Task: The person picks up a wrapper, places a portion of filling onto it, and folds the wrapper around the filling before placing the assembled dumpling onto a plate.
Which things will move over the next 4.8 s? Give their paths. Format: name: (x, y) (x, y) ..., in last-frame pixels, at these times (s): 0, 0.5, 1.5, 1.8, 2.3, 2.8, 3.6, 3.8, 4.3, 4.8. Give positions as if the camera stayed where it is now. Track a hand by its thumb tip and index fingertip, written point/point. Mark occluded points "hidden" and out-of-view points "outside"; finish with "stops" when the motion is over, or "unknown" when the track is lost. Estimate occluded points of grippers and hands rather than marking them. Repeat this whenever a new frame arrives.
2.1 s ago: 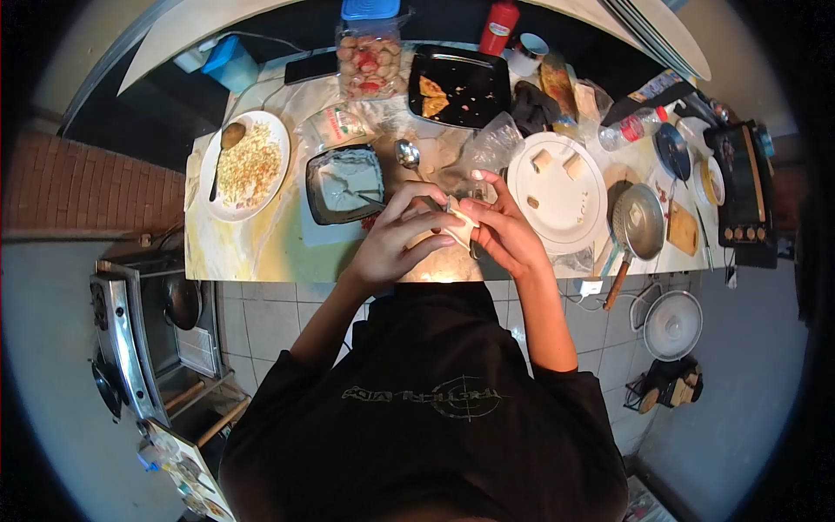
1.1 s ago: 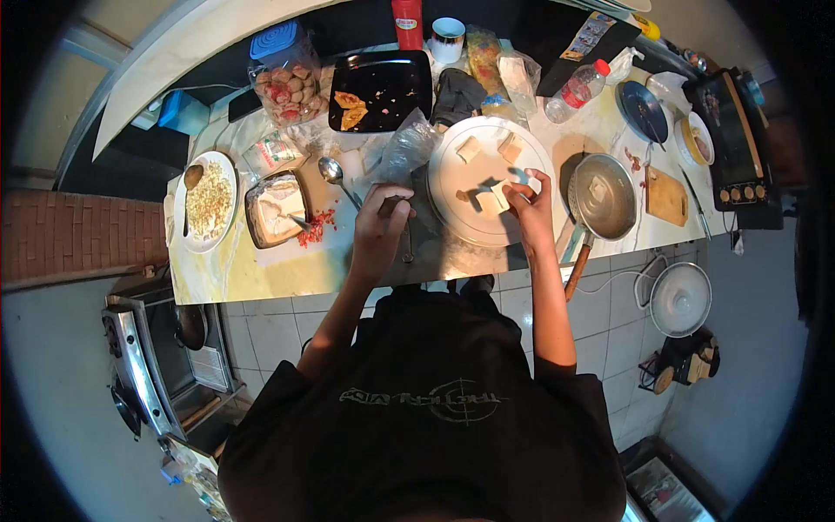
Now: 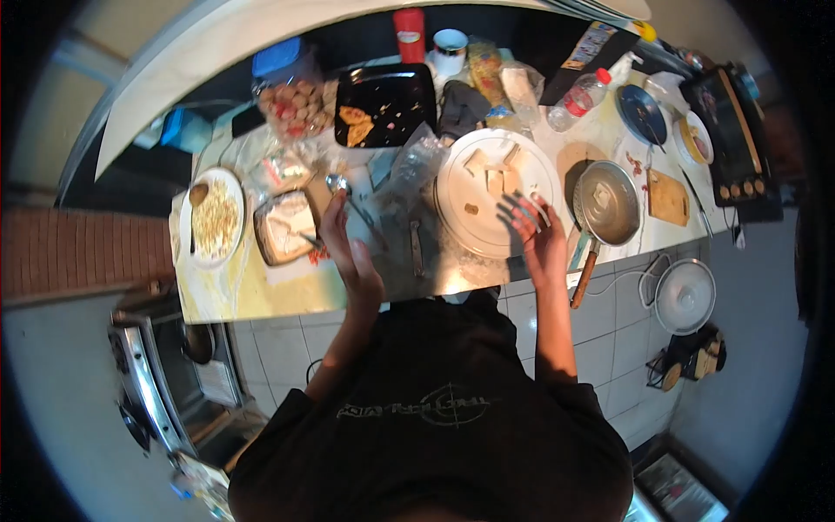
empty clear plastic bag: (414, 163) (414, 163) (414, 163) (414, 163) (410, 169) (408, 180) (413, 149) stops
left hand: (356, 226)/(346, 195) (520, 272)/(520, 232) (366, 330)/(369, 336) (311, 310)/(311, 313) (269, 295)/(279, 307) (274, 279)/(286, 289) (387, 166)/(390, 128) (405, 142)/(415, 112) (362, 106)/(396, 89) (331, 114)/(355, 124)
right hand: (551, 208)/(535, 198) (511, 265)/(485, 254) (507, 322)/(473, 313) (428, 290)/(417, 280) (431, 168)/(434, 154) (414, 155)/(426, 155) (378, 161)/(367, 146) (413, 152)/(387, 151) (365, 191)/(374, 150) (442, 145)/(441, 142)

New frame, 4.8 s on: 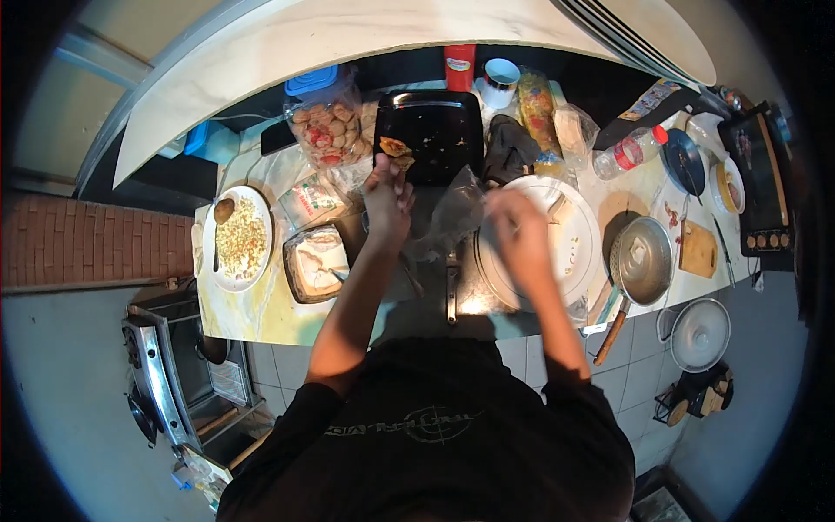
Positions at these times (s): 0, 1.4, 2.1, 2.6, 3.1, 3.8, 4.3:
left hand: (373, 155)/(400, 169) (420, 188)/(427, 192) (421, 187)/(428, 191) (439, 205)/(444, 205) stops
right hand: (496, 210)/(494, 205) (587, 130)/(590, 129) (593, 130)/(592, 127) (592, 129)/(592, 126) (593, 128)/(596, 127) (588, 131)/(586, 111) (586, 129)/(585, 118)

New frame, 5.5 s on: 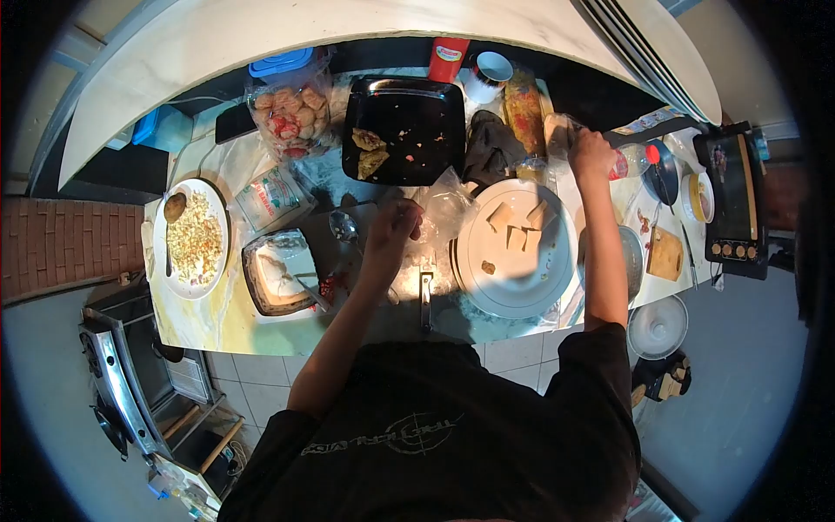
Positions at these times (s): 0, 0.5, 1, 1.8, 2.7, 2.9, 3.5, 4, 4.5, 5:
folded dumpling: (523, 239) (523, 239) (523, 239) (523, 239) (523, 239) (522, 241) (529, 243) (553, 250) stops
plastic pack of wrappers: (560, 134) (563, 148) (565, 152) (558, 150) (559, 158) stops
square dumpling wrapper: hidden hidden hidden hidden (596, 300) (590, 331) (585, 329) (583, 324) (541, 294) (520, 285)
left hand: (415, 213)/(422, 215) (405, 211)/(412, 213) (416, 209)/(422, 212) (459, 210)/(461, 211) (516, 277)/(515, 254) (527, 273)/(522, 244) (525, 262)/(532, 230) (544, 271)/(547, 241) (506, 284)/(515, 268) (496, 272)/(499, 264)
right hand: (584, 141)/(584, 136) (585, 160)/(585, 146) (583, 158)/(588, 151) (579, 157)/(579, 153) (613, 306)/(613, 305) (606, 335)/(605, 333) (599, 332)/(599, 331) (596, 328)/(596, 327) (557, 290)/(554, 300) (540, 288)/(541, 284)

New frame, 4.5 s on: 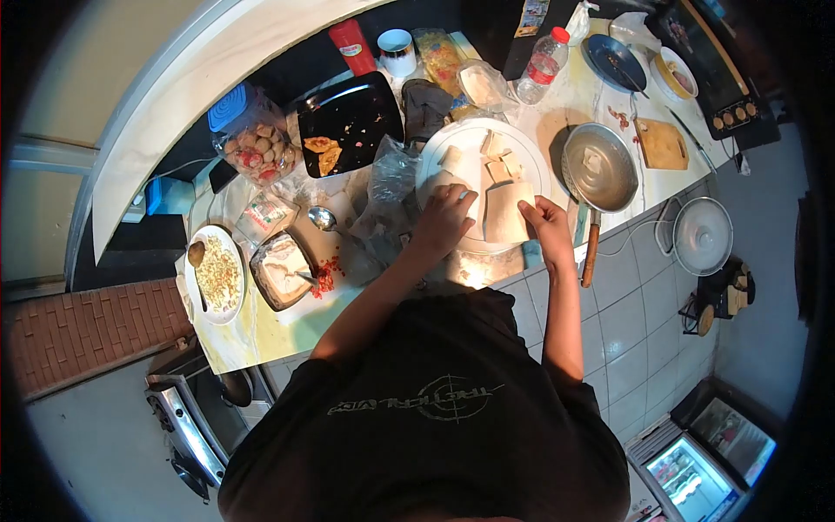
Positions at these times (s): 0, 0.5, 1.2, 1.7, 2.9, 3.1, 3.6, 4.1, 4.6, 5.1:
square dumpling wrapper: (508, 213) (496, 216) (480, 232) (480, 216) (489, 218) (490, 219) (493, 219) (493, 214) (401, 201) (323, 239)
small brown lump of filling: hidden hidden (470, 216) (490, 211) (493, 219) (493, 219) (495, 223) (497, 220) (410, 203) (333, 236)
left hand: (473, 217)/(473, 198) (453, 206)/(452, 198) (461, 207)/(465, 207) (463, 214)/(462, 199) (476, 198)/(473, 196) (480, 205)/(476, 198) (483, 213)/(477, 202) (477, 203)/(480, 200) (339, 180)/(411, 165) (283, 243)/(309, 207)
right hand: (521, 202)/(522, 213) (514, 211)/(517, 208) (466, 231)/(469, 202) (497, 224)/(494, 209) (504, 204)/(498, 187) (504, 200)/(502, 191) (506, 201)/(508, 191) (502, 205)/(505, 183) (421, 214)/(425, 152) (339, 218)/(339, 175)

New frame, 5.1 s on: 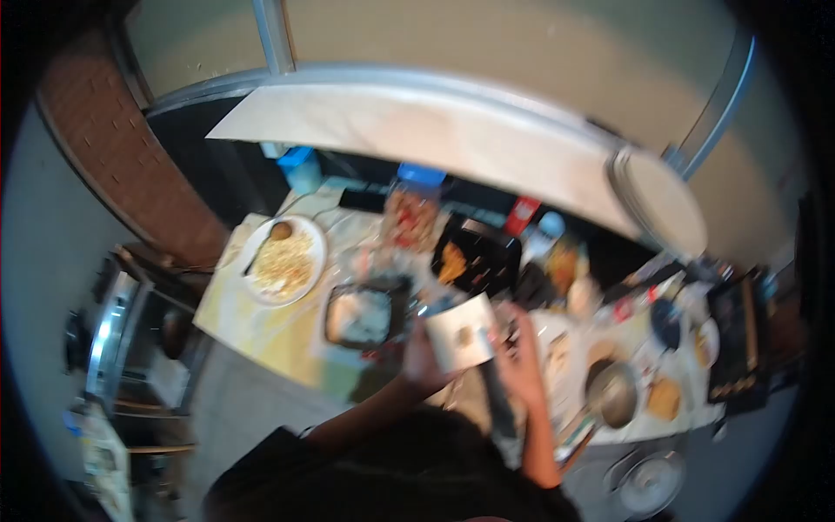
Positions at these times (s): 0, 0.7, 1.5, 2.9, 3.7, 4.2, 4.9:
square dumpling wrapper: (463, 334) (378, 332) (297, 326) (296, 349) (316, 341) (352, 331) (351, 339)
small brown lump of filling: (465, 337) (381, 333) (299, 328) (300, 350) (319, 343) (356, 332) (355, 341)
left hand: (417, 309)/(461, 304) (344, 319)/(386, 302) (265, 323)/(291, 296) (259, 349)/(288, 319) (280, 335)/(313, 316) (310, 315)/(355, 305) (306, 323)/(355, 312)
right hand: (493, 331)/(506, 304) (478, 340)/(469, 339) (429, 322)/(421, 312) (371, 325)/(386, 322) (393, 289)/(385, 302) (378, 310)/(367, 303) (373, 342)/(371, 317)

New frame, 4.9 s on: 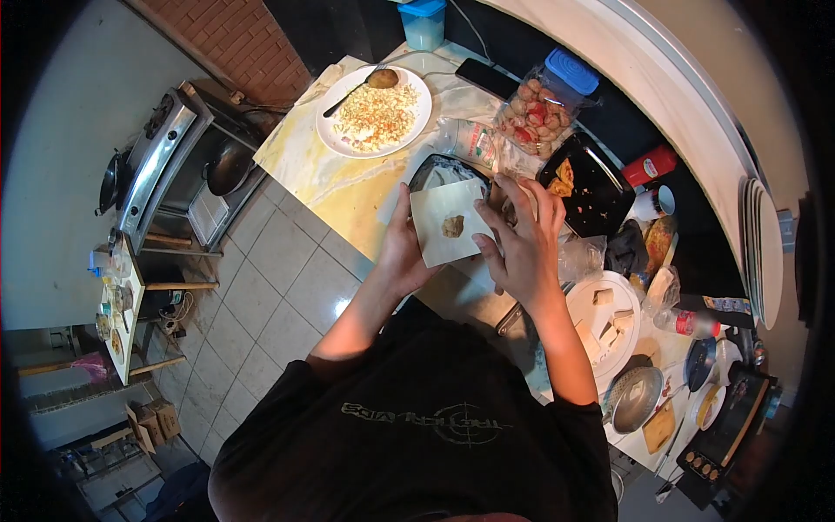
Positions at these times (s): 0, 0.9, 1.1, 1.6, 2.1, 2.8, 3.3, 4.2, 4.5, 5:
square dumpling wrapper: (451, 222) (396, 215) (385, 213) (389, 214) (437, 213) (433, 216) (432, 210) (419, 209) (386, 205) (385, 209)
small brown lump of filling: (453, 226) (398, 217) (387, 216) (390, 217) (440, 215) (436, 220) (434, 212) (418, 212) (385, 207) (384, 211)
right hand: (478, 235)/(485, 205) (467, 216)/(476, 216) (462, 219)/(475, 221) (475, 197)/(478, 204) (520, 194)/(475, 201) (463, 247)/(469, 210) (470, 257)/(480, 212) (474, 268)/(484, 231) (477, 218)/(478, 212) (487, 209)/(476, 202)

